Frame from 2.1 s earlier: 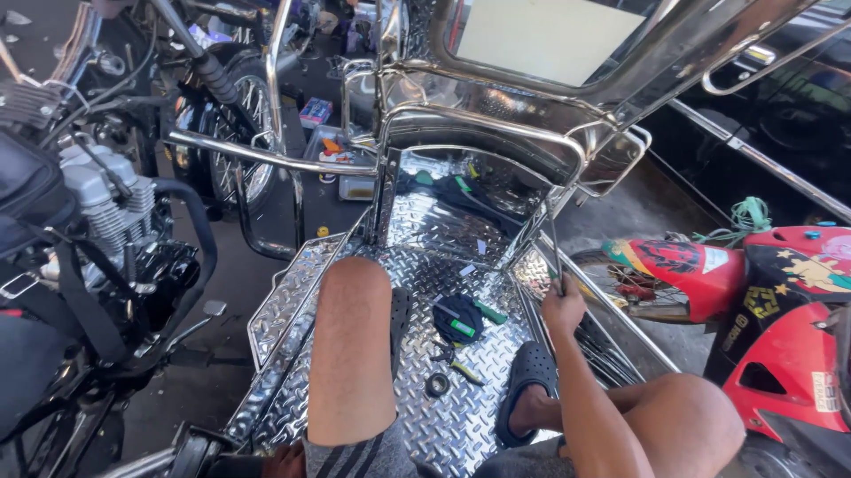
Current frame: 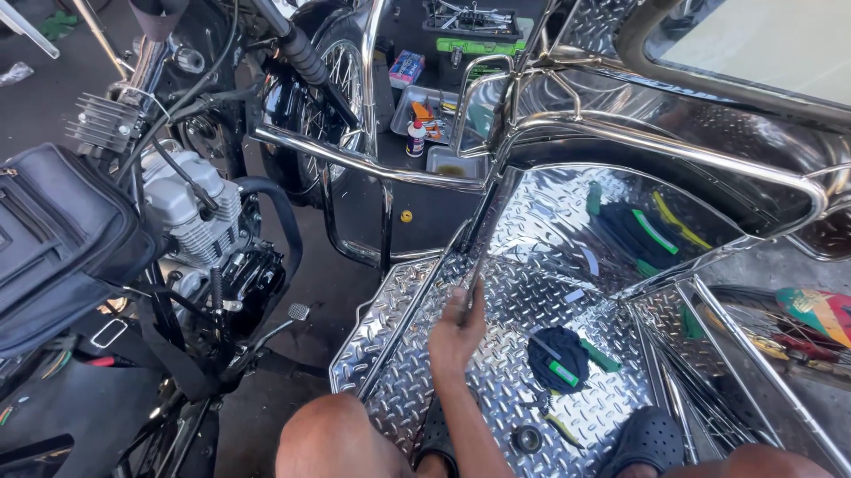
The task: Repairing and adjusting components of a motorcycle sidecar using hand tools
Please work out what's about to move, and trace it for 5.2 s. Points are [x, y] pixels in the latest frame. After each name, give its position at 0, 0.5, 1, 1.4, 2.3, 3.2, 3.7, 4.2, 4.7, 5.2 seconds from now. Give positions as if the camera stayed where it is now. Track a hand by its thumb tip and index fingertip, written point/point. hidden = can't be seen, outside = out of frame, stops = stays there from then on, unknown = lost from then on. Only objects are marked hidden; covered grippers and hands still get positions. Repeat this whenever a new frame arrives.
metal T-handle socket wrench: [476, 276] [484, 290] [474, 292] [477, 288] [471, 274] [479, 323] [460, 319] [456, 311] [458, 313] [461, 300]
right hand: [456, 292]/[473, 279] [482, 313]/[477, 294] [474, 309]/[445, 288] [471, 303]/[446, 292] [457, 316]/[440, 319] [458, 373]/[461, 363] [450, 360]/[451, 350] [443, 349]/[445, 340] [446, 345]/[452, 336] [451, 324]/[442, 324]

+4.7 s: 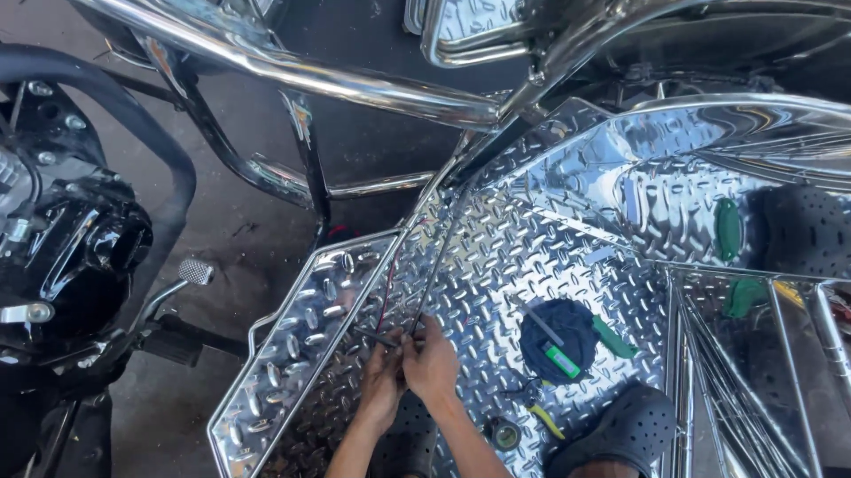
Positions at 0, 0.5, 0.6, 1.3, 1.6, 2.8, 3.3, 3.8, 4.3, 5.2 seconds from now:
left hand: [401, 348]/[400, 329] [406, 378]/[423, 338] [403, 378]/[392, 336] [397, 367]/[390, 350] [403, 371]/[424, 359] [417, 355]/[409, 348] [422, 354]/[406, 347] [412, 362]/[414, 358] [421, 357]/[407, 342] [394, 352]/[397, 346]
right hand: [408, 338]/[418, 318] [415, 317]/[402, 315] [414, 317]/[407, 311] [420, 304]/[409, 294] [420, 298]/[411, 289] [427, 281]/[417, 274] [433, 276]/[418, 268] [437, 269]/[424, 260] [443, 260]/[433, 254] [448, 242]/[436, 235]

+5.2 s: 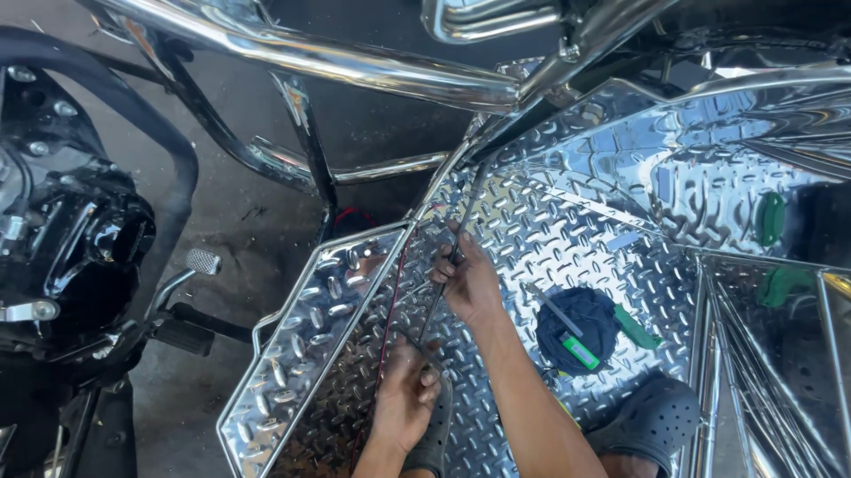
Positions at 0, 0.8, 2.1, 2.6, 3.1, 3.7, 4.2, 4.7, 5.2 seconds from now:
metal T-handle socket wrench: [448, 268] [448, 268] [452, 275] [445, 268] [441, 272] [663, 381] [667, 357] [679, 344] [680, 357]
left hand: [406, 350]/[409, 342] [405, 359]/[384, 337] [429, 350]/[421, 324] [375, 304]/[378, 329] [364, 302]/[380, 316] [616, 411]/[617, 397] [665, 357]/[658, 337] [670, 347]/[674, 337] [697, 374]/[702, 368]
right hand: [462, 233]/[449, 226] [465, 229]/[454, 224] [431, 328]/[444, 324] [419, 317]/[429, 330] [416, 317]/[429, 315] [646, 434]/[648, 431] [662, 400]/[664, 388] [677, 392]/[691, 380] [675, 428]/[655, 445]

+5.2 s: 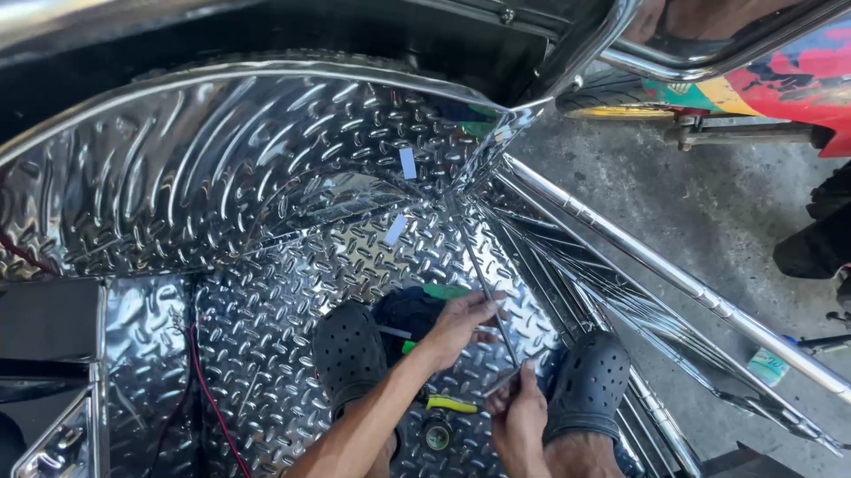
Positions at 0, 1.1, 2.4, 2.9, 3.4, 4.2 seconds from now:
metal T-handle socket wrench: [488, 297] [482, 294] [471, 267] [470, 267] [476, 278] [476, 282]
left hand: [496, 307]/[507, 295] [505, 329]/[502, 328] [491, 303]/[487, 307] [486, 307]/[491, 303] [488, 312]/[487, 316] [487, 311]/[487, 319]
right hand: [528, 360]/[514, 390] [524, 364]/[494, 381] unknown

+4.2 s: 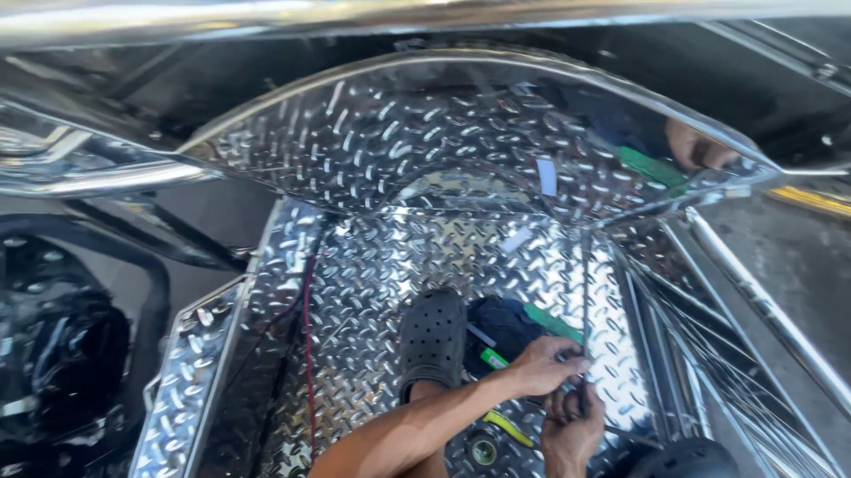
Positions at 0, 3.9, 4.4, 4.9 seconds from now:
metal T-handle socket wrench: [585, 325] hidden hidden [456, 378]
left hand: [592, 360]/[587, 367] outside unknown

